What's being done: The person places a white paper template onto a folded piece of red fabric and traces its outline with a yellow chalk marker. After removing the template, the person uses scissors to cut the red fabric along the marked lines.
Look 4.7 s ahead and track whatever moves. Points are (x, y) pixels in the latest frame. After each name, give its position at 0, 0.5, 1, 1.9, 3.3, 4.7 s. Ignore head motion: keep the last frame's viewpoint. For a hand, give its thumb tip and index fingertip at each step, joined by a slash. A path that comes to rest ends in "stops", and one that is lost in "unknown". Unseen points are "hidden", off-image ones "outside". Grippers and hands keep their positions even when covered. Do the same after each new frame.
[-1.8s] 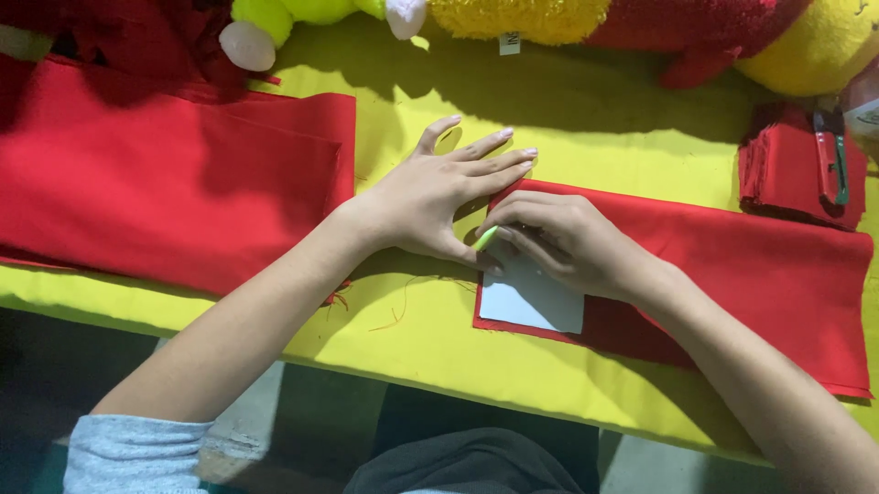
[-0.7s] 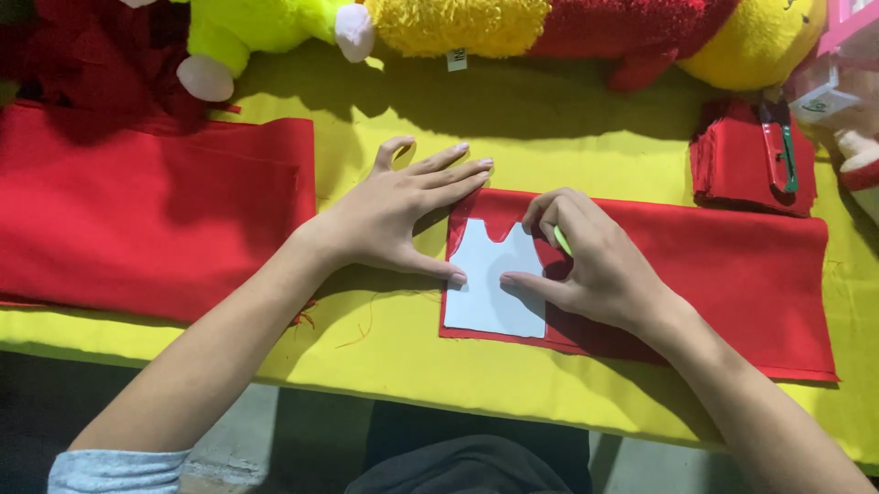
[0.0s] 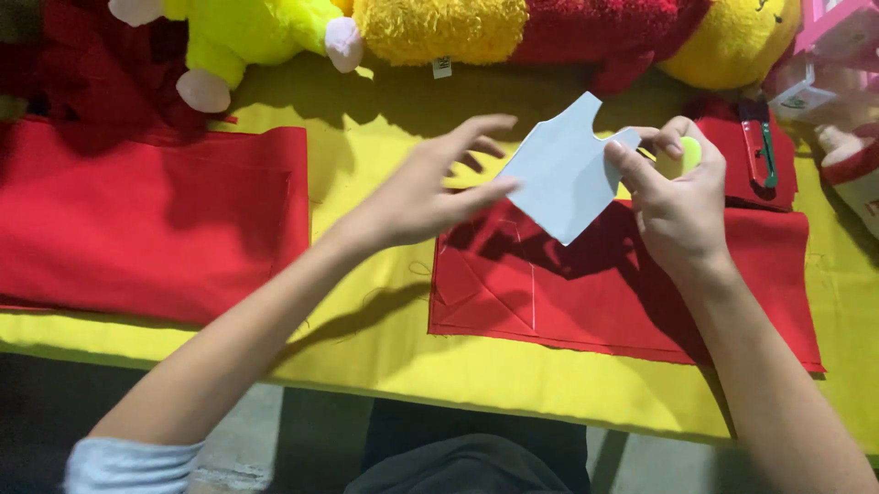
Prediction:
white paper template: (569, 169) (576, 146) (591, 142) (735, 109) (759, 161) (753, 147)
yellow chalk marker: (689, 155) (682, 155) (693, 143) (871, 134) (874, 155) hidden
red and green scissors: (758, 145) (758, 145) (758, 145) (758, 145) (775, 134) (705, 132)
left hand: (513, 188)/(514, 127) (546, 149)/(543, 95) (538, 176)/(549, 135) (703, 115)/(681, 61) (757, 207)/(731, 130) (726, 122)/(732, 145)
right hand: (616, 143)/(671, 159) (611, 144)/(660, 153) (634, 134)/(675, 141) (819, 102)/(844, 138) (781, 141)/(844, 169) (765, 132)/(776, 104)

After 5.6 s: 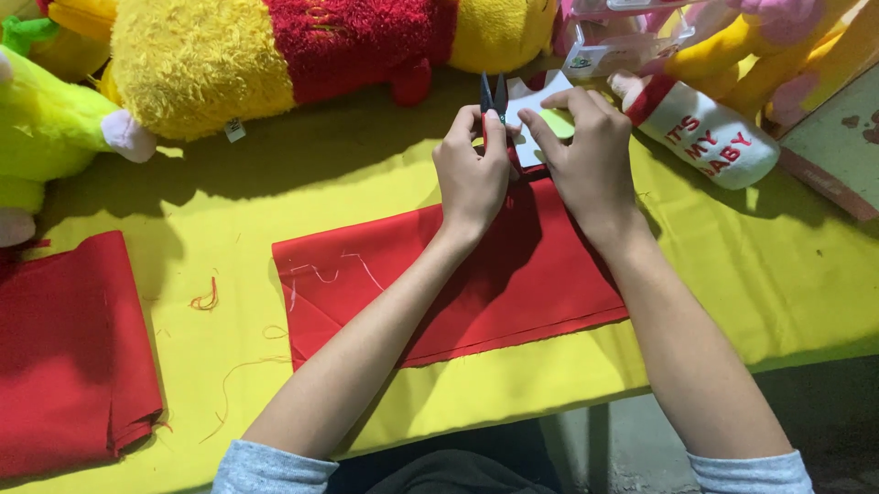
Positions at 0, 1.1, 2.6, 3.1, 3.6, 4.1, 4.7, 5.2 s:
yellow chalk marker: (556, 123) hidden (512, 131) (512, 131) hidden hidden hidden hidden
red and green scissors: (494, 113) (503, 118) (429, 283) (470, 209) (434, 223) (394, 285) (402, 286) (444, 195)
folded red fabric with chalk outline: (474, 281) (474, 281) (451, 266) (458, 269) (453, 205) (447, 210) (437, 209) (449, 204)
left hand: (492, 111)/(504, 129) (447, 119)/(451, 87) (296, 239)/(276, 242) (300, 240)/(291, 242) (300, 205)/(272, 182) (281, 194)/(273, 201) (320, 236)/(320, 176) (352, 266)/(364, 241)
right hand: (522, 112)/(545, 107) (523, 94)/(523, 108) (413, 314)/(382, 268) (463, 219)/(474, 189) (416, 235)/(412, 206) (388, 288)/(398, 281) (386, 277)/(382, 264) (443, 208)/(439, 183)

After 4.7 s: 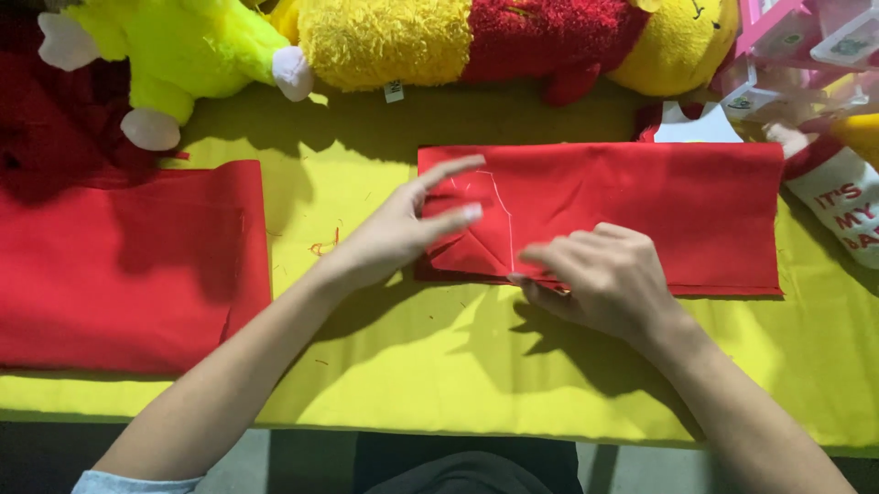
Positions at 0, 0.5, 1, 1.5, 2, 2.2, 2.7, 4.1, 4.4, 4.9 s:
red and green scissors: (544, 284) (581, 203) (563, 279) (552, 300) (521, 280) (528, 286) (522, 290) (675, 63) (558, 191) (532, 255)
folded red fabric with chalk outline: (600, 217) (602, 215) (598, 213) (596, 210) (592, 209) (592, 212) (589, 212) (615, 145) (606, 156) (600, 152)
left hand: (479, 216)/(486, 157) (487, 252)/(502, 230) (494, 222)/(492, 188) (504, 210)/(485, 169) (501, 187)/(486, 181) (489, 188)/(482, 170) (502, 189)/(490, 162) (459, 170)/(476, 165) (480, 199)/(486, 153) (486, 167)/(480, 131)
right hand: (524, 271)/(524, 257) (572, 216)/(575, 190) (545, 275)/(539, 296) (557, 259)/(517, 295) (528, 255)/(493, 241) (537, 265)/(500, 257) (528, 268)/(494, 263) (661, 77)/(692, 64) (547, 193)/(533, 186) (523, 234)/(495, 254)

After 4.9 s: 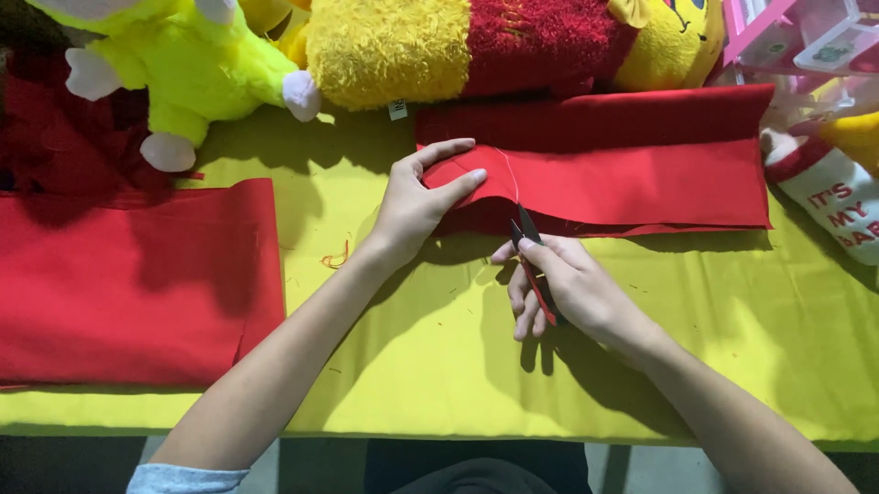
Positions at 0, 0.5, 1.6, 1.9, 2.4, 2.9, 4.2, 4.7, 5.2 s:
left hand: (486, 178)/(478, 144) (493, 195)/(482, 147) (491, 200)/(483, 150) (496, 204)/(499, 179) stops
right hand: (523, 241)/(497, 261) (539, 221)/(517, 245) (537, 224)/(525, 245) (539, 226)/(525, 248) (537, 227)/(524, 250) stops

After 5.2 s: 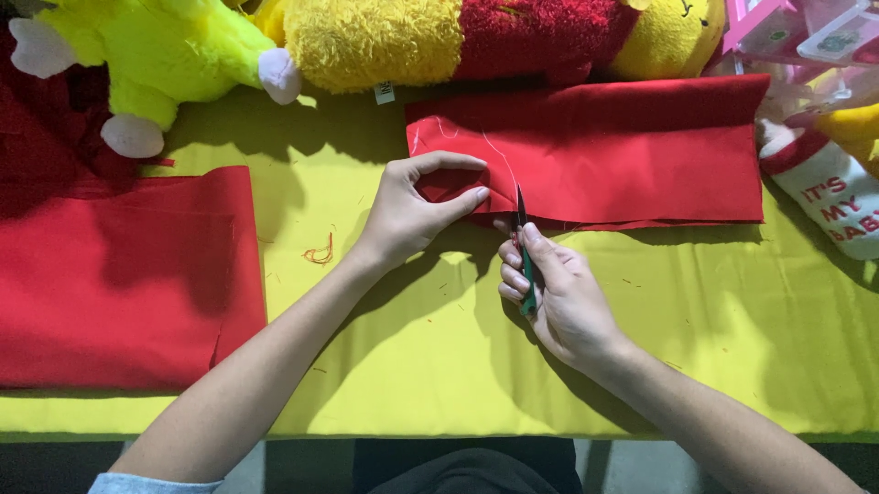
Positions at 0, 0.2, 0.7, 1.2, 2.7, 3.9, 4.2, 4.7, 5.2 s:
red and green scissors: (525, 250) (523, 251) (524, 250) (525, 249) (526, 242) (526, 232) (526, 231) (526, 228) (526, 223)
right hand: (527, 223)/(513, 248) (525, 223)/(507, 245) (526, 227)/(493, 229) (529, 224)/(498, 236) (526, 221)/(515, 246) (528, 205)/(516, 231) (526, 203)/(514, 229) (525, 201)/(514, 227) (525, 196)/(515, 223)

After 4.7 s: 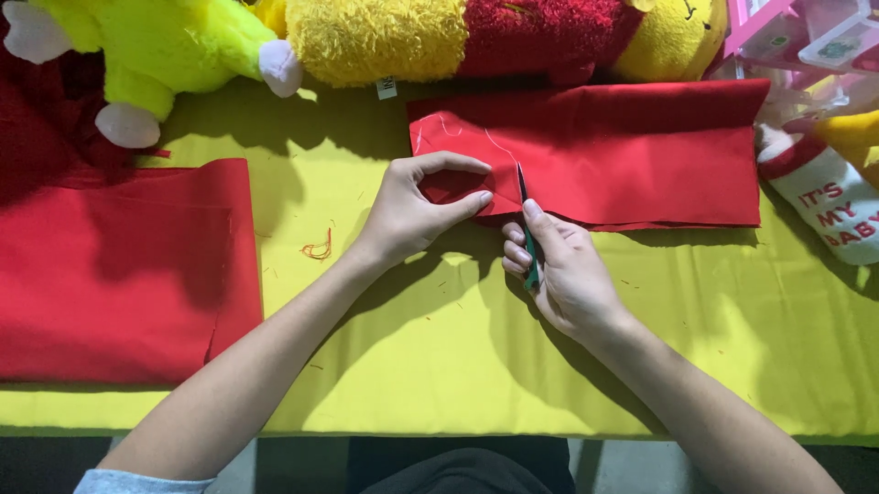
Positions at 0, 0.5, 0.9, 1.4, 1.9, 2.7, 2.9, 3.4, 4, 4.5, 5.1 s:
red and green scissors: (527, 228) (528, 222) (527, 221) (528, 218) (527, 217) (531, 215) stops
left hand: (488, 199)/(492, 167) (488, 198)/(492, 167) (489, 199)/(492, 166) (489, 200)/(493, 169) (486, 199)/(489, 155) (487, 202)/(480, 136) stops
right hand: (527, 201)/(516, 226) (527, 195)/(517, 223) (525, 191)/(515, 221) (527, 189)/(516, 222) (523, 187)/(514, 220) (527, 187)/(516, 221) stops

